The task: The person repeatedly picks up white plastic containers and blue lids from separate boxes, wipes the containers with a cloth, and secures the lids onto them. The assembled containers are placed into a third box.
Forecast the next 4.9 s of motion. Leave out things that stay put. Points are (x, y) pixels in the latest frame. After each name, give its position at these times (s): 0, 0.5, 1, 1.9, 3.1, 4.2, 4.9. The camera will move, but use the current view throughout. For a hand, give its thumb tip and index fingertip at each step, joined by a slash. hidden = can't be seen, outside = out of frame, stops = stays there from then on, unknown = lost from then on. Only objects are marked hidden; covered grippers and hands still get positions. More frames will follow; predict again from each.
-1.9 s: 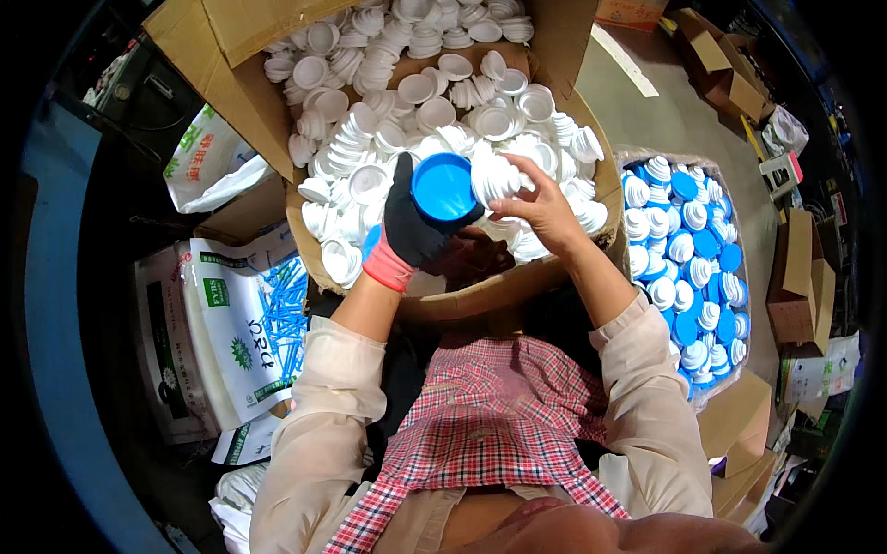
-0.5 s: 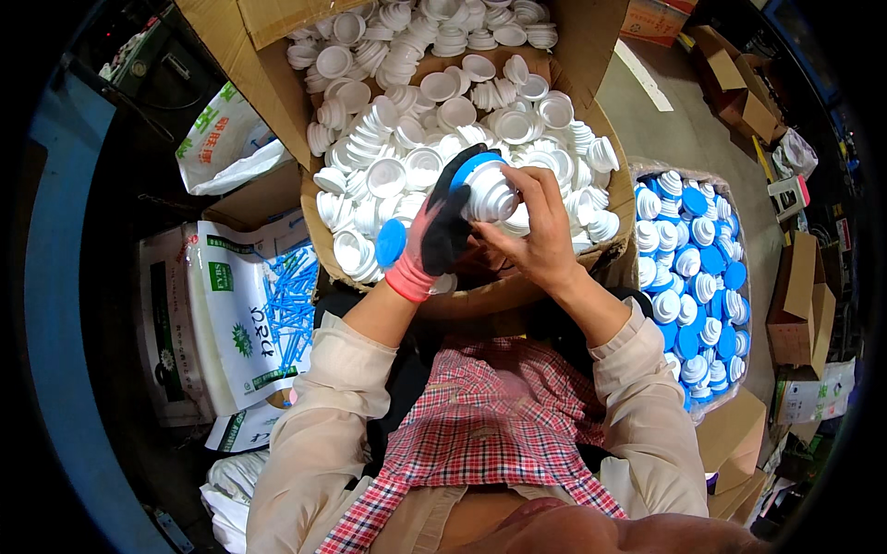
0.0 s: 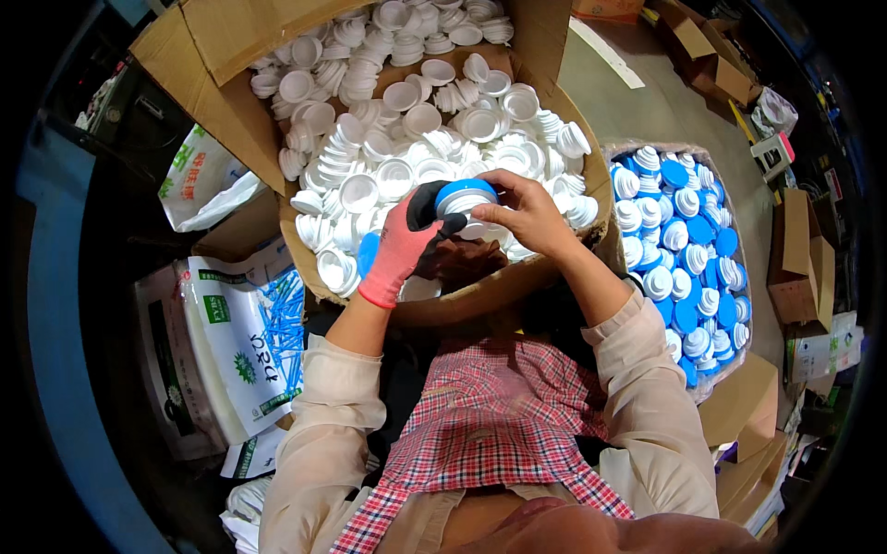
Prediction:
white ribbed plastic container: (467, 211) (460, 203) (719, 267) (660, 279) hidden hidden hidden
blue plastic lid: (367, 253) (360, 252) (356, 251) (347, 252) (391, 185) (412, 195) (412, 201)
white ribbed plastic container: hidden hidden hidden hidden (452, 199) (498, 198) (468, 187)
left hand: (446, 222)/(446, 191) (431, 206)/(434, 198) (356, 241)/(346, 212) (359, 261)/(352, 224) (376, 198)/(393, 173) (377, 178)/(430, 162) (391, 188)/(425, 159)
right hand: (475, 214)/(474, 190) (467, 193)/(466, 178) (735, 275)/(731, 270) (641, 283)/(643, 280) (465, 188)/(479, 186) (515, 169)/(504, 160) (477, 224)/(473, 165)

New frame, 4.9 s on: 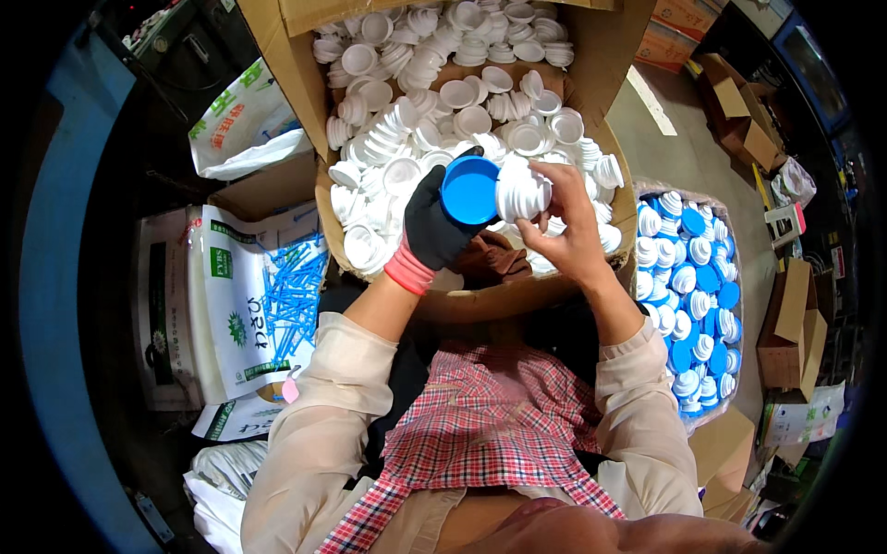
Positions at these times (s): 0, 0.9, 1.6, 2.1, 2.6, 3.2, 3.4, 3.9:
blue plastic lid: (471, 190) (473, 183) (487, 197) (497, 193) (555, 219) hidden hidden hidden
white ribbed plastic container: (521, 190) (491, 201) (495, 213) (497, 217) (549, 236) (656, 213) stops
left hand: (447, 174)/(482, 156) (489, 217)/(485, 168) (502, 227)/(499, 176) (476, 207)/(478, 199) (504, 229)/(506, 228) (500, 231)/(499, 230) (496, 238)/(496, 233) (489, 251)/(496, 241)
right hand: (522, 226)/(531, 170) (489, 232)/(511, 184) (505, 225)/(505, 182) (508, 207)/(507, 192) (554, 240)/(557, 208) (663, 206)/(664, 200) (656, 203)/(659, 196) (651, 205)/(674, 197)

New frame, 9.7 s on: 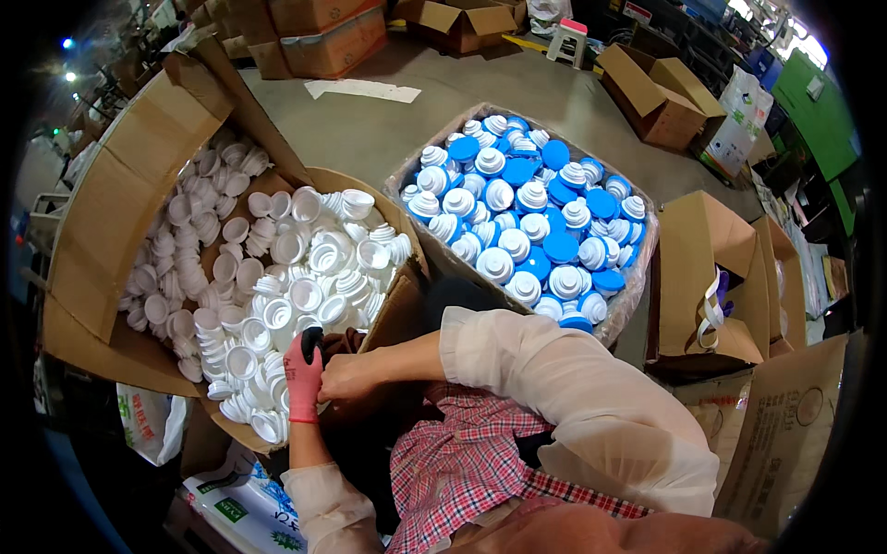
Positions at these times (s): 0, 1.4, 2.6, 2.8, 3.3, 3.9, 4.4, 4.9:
blue plastic lid: hidden hidden (267, 476) (267, 476) (265, 467) (256, 411) stops
blue plastic lid: hidden hidden (270, 451) (283, 447) (278, 469) (239, 400) (266, 345) (297, 355)
brown cloth: (342, 342) (342, 342) (342, 342) (342, 342) (342, 342) (319, 365) (290, 329) (272, 336)
left hand: (314, 347)/(309, 333) (243, 445)/(227, 440) (275, 453)/(258, 452) (284, 451)/(266, 449) (269, 471)/(269, 479) (246, 411)/(225, 398) (260, 334)/(260, 317) (291, 330)/(288, 321)
right hand: (340, 408)/(330, 399) (344, 403)/(327, 396) (364, 399)/(346, 392) (367, 398)/(349, 390) (364, 400)/(348, 393) (329, 373)/(306, 365) (287, 340)/(275, 319) (297, 339)/(265, 336)

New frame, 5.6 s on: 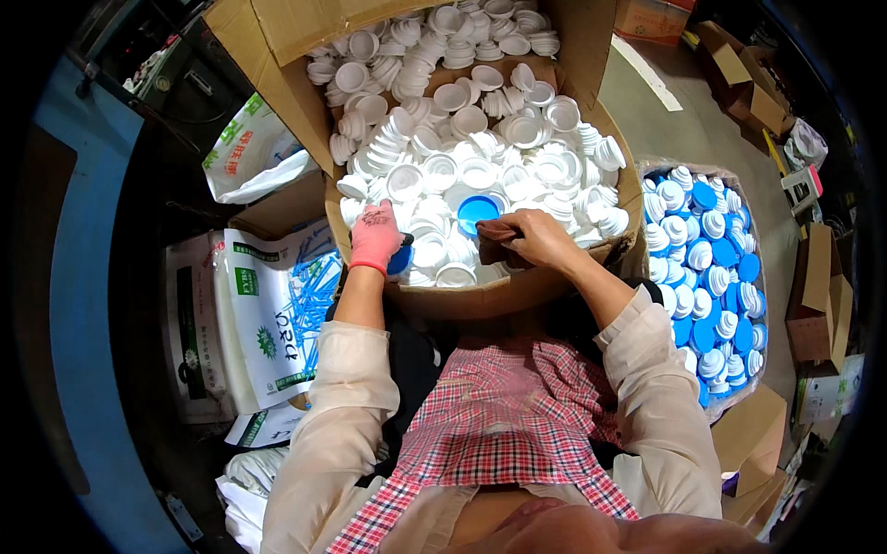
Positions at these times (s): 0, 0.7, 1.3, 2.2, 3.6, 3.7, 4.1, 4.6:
blue plastic lid: (398, 258) (462, 219) (466, 222) (455, 200) (471, 174) (471, 174) (469, 179) (504, 185)
white ribbed plastic container: hidden hidden hidden (511, 181) (488, 196) (488, 196) (486, 196) (503, 203)
brown cloth: (499, 241) (478, 219) (484, 215) (486, 254) stops
left hand: (402, 236)/(382, 210) (470, 211)/(472, 192) (449, 197)/(459, 190) (409, 165)/(475, 168) (491, 218)/(476, 174) (497, 224)/(474, 173) (490, 213)/(484, 180) (480, 213)/(480, 184)
right hand: (512, 240)/(499, 227) (485, 240)/(475, 211) (486, 230)/(475, 200) (525, 192)/(522, 163) (498, 226)/(495, 177) (499, 228)/(496, 178) (497, 229)/(507, 169) (504, 220)/(512, 182)

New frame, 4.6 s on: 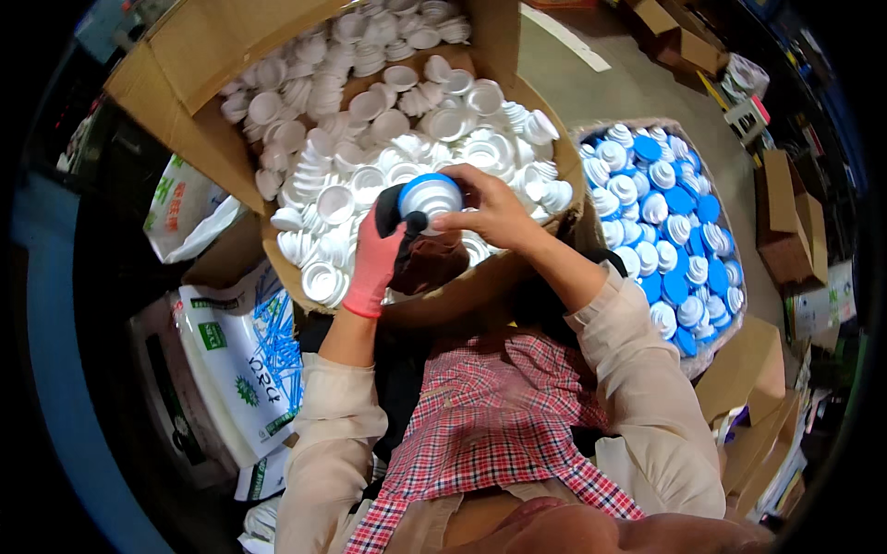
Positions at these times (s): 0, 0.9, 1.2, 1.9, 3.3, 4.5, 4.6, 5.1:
blue plastic lid: hidden (407, 213) (407, 213) (407, 213) (398, 189) (407, 196) (407, 197) (400, 193)
white ribbed plastic container: (432, 205) (662, 227) (644, 225) hidden hidden hidden hidden hidden
white ribbed plastic container: hidden hidden hidden hidden (444, 167) (428, 187) (416, 192) (403, 201)
left hand: (411, 221)/(405, 191) (417, 207)/(423, 203) (411, 209)/(415, 204) (367, 193)/(363, 183) (364, 181)/(381, 175) (431, 217)/(384, 167) (435, 219)/(390, 168) (425, 221)/(386, 170)
right hand: (436, 223)/(438, 181) (668, 226)/(679, 221) (639, 229)/(655, 221) (460, 204)/(456, 195) (448, 165)/(465, 156) (429, 229)/(412, 166) (423, 231)/(409, 168) (417, 233)/(405, 176)

